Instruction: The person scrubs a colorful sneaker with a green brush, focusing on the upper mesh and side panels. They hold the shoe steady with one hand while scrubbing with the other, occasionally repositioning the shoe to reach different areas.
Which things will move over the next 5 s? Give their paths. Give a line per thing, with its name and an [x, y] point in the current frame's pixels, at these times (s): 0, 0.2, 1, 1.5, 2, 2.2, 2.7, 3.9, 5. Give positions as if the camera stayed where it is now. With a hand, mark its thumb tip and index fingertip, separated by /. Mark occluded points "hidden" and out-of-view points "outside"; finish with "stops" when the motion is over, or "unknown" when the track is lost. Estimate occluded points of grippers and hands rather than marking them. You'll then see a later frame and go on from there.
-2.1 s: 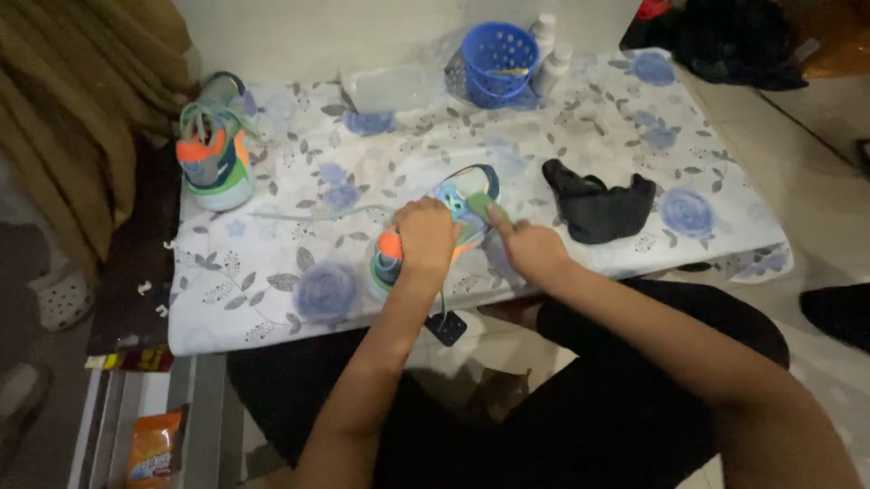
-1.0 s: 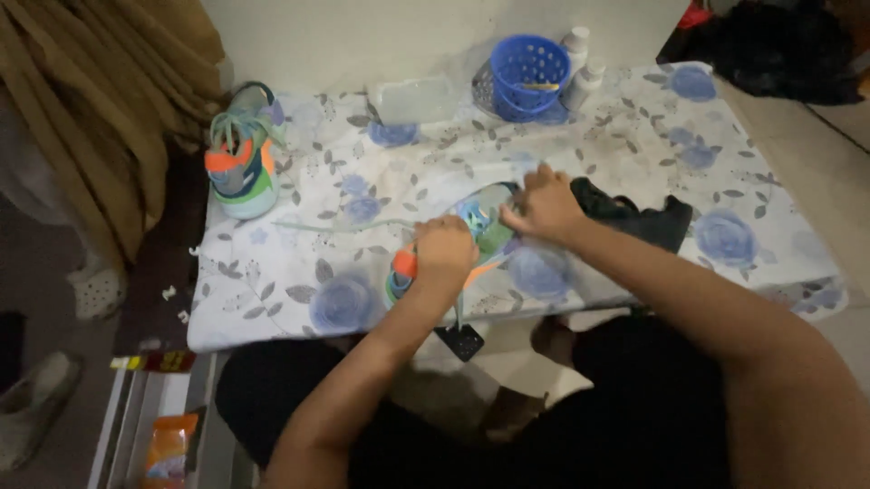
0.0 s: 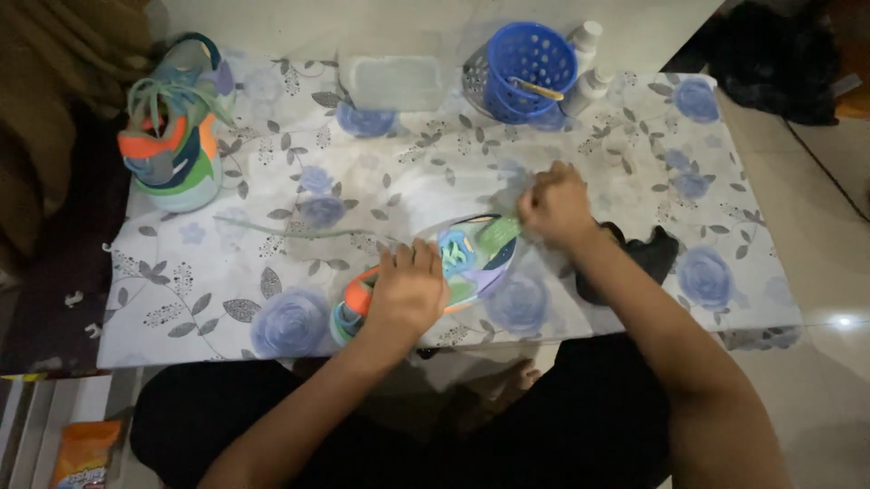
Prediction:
green scrub brush: [503, 231] [473, 290] [506, 252] [526, 223] [479, 292] [518, 221] [481, 281] [493, 301] [487, 269]
left hand: [440, 278]/[429, 246] [440, 282]/[430, 251] [443, 278]/[433, 247] [445, 277]/[434, 247] [444, 279]/[434, 250] [442, 277]/[433, 248] [442, 279]/[430, 249] [459, 282]/[435, 246] [464, 273]/[438, 242]
right hand: [523, 193]/[542, 210] [483, 250]/[497, 259] [529, 218]/[542, 227] [552, 190]/[565, 201] [497, 253]/[513, 261] [539, 186]/[556, 197] [492, 240]/[510, 249] [485, 248]/[501, 263] [493, 232]/[514, 235]

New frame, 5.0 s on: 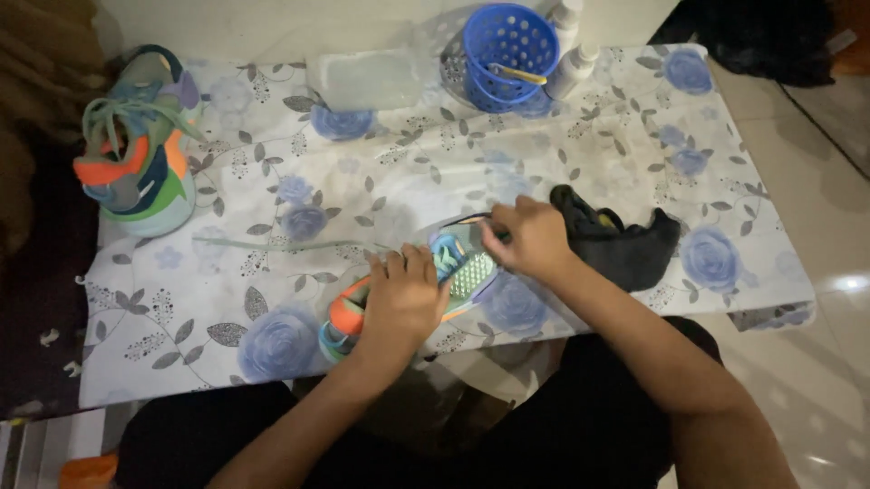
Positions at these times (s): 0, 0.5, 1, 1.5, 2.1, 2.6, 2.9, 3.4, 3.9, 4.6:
green scrub brush: [476, 272] [485, 205] [454, 252] [487, 220] [469, 256] [465, 284] [471, 262] [484, 251] [494, 229] [499, 219]
right hand: [479, 232]/[502, 234] [512, 207]/[526, 220] [479, 259]/[493, 273] [517, 226]/[525, 252] [487, 263]/[507, 256] [494, 337]/[476, 285] [496, 315]/[480, 264] [493, 320]/[496, 257] [511, 283]/[503, 226] [513, 271]/[508, 218]

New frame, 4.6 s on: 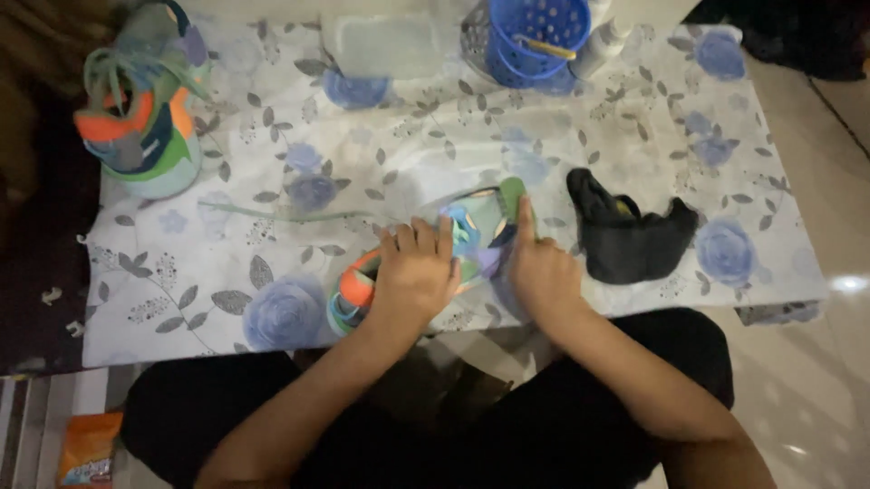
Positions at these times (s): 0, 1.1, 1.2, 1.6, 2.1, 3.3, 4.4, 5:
green scrub brush: [515, 200] [476, 205] [460, 219] [495, 186] [454, 215] [514, 219] [510, 208] [507, 236]
right hand: [527, 254]/[526, 199] [484, 256]/[478, 234] [475, 268]/[460, 235] [515, 226]/[501, 195] [476, 261]/[463, 233] [537, 276]/[522, 236] [517, 267]/[512, 215] [518, 295]/[514, 243]

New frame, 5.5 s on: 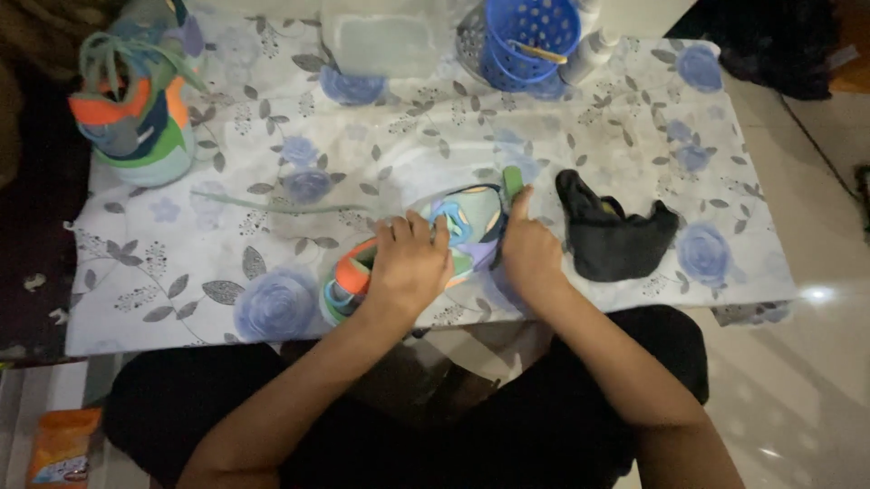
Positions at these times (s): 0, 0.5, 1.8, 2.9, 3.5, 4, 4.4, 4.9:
green scrub brush: [514, 186] [513, 219] [471, 252] [464, 193] [492, 187] [457, 211] [446, 209] [508, 179]
right hand: [523, 230]/[530, 189] [519, 266]/[529, 223] [497, 298]/[487, 246] [480, 206]/[488, 188] [513, 186]/[517, 190] [465, 202]/[503, 203] [452, 209]/[486, 205] [523, 183]/[553, 206]

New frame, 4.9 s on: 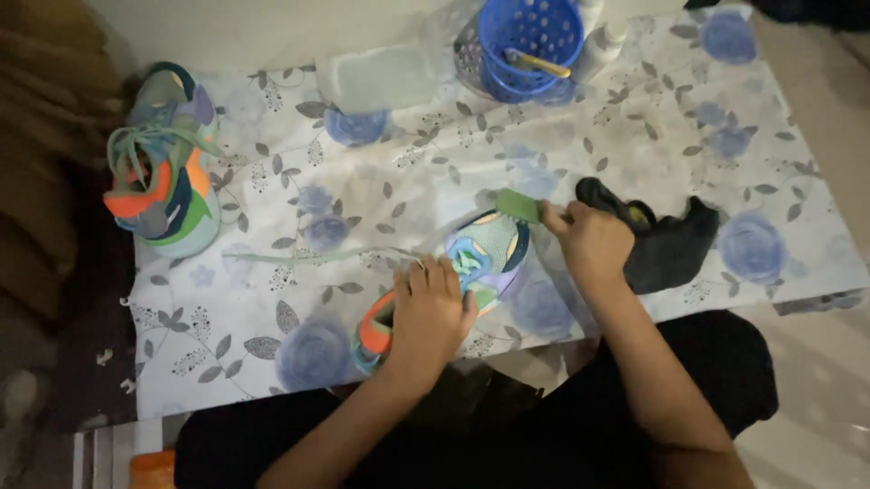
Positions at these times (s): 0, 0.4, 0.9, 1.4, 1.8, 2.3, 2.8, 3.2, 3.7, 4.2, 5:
green scrub brush: [522, 206] [507, 216] [516, 262] [515, 275] [499, 253] [515, 238] [521, 246] [527, 218] [496, 243] [493, 221] [511, 256]
right hand: [538, 210]/[573, 229] [516, 238]/[540, 248] [535, 285]/[548, 280] [530, 297]/[554, 300] [519, 272]/[538, 267] [543, 242]/[556, 250] [550, 245]/[569, 258] [555, 225]/[565, 233] [524, 249]/[538, 261] [518, 228]/[537, 246] [543, 254]/[567, 263]

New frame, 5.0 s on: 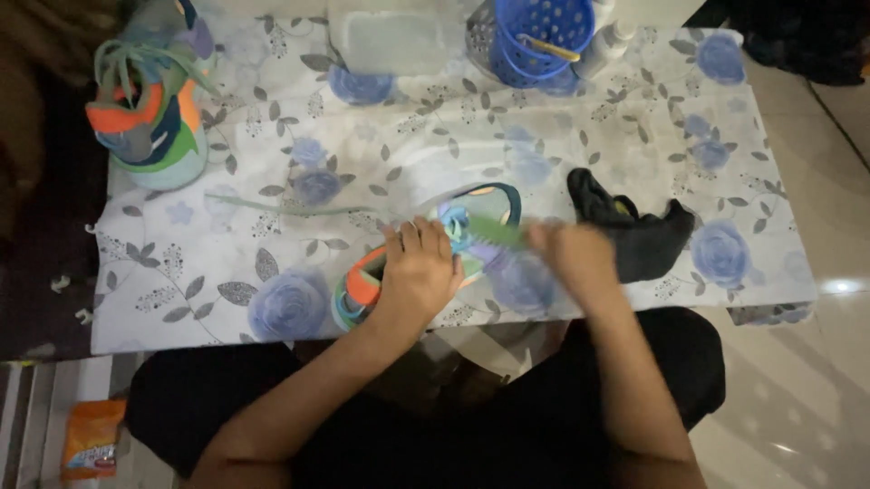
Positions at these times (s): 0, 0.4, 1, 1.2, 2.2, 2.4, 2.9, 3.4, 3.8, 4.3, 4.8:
green scrub brush: [499, 234] [523, 206] [513, 230] [500, 236] [482, 230] [507, 194] [520, 239] [543, 211] [522, 250] [512, 267] [513, 255]
right hand: [530, 234]/[551, 247] [557, 210]/[568, 232] [540, 232]/[552, 239] [528, 233]/[539, 244] [509, 226]/[523, 242] [538, 197]/[548, 220] [548, 234]/[554, 249] [563, 215]/[569, 247] [522, 278]/[527, 287] [508, 295]/[516, 307] [514, 281]/[523, 294]

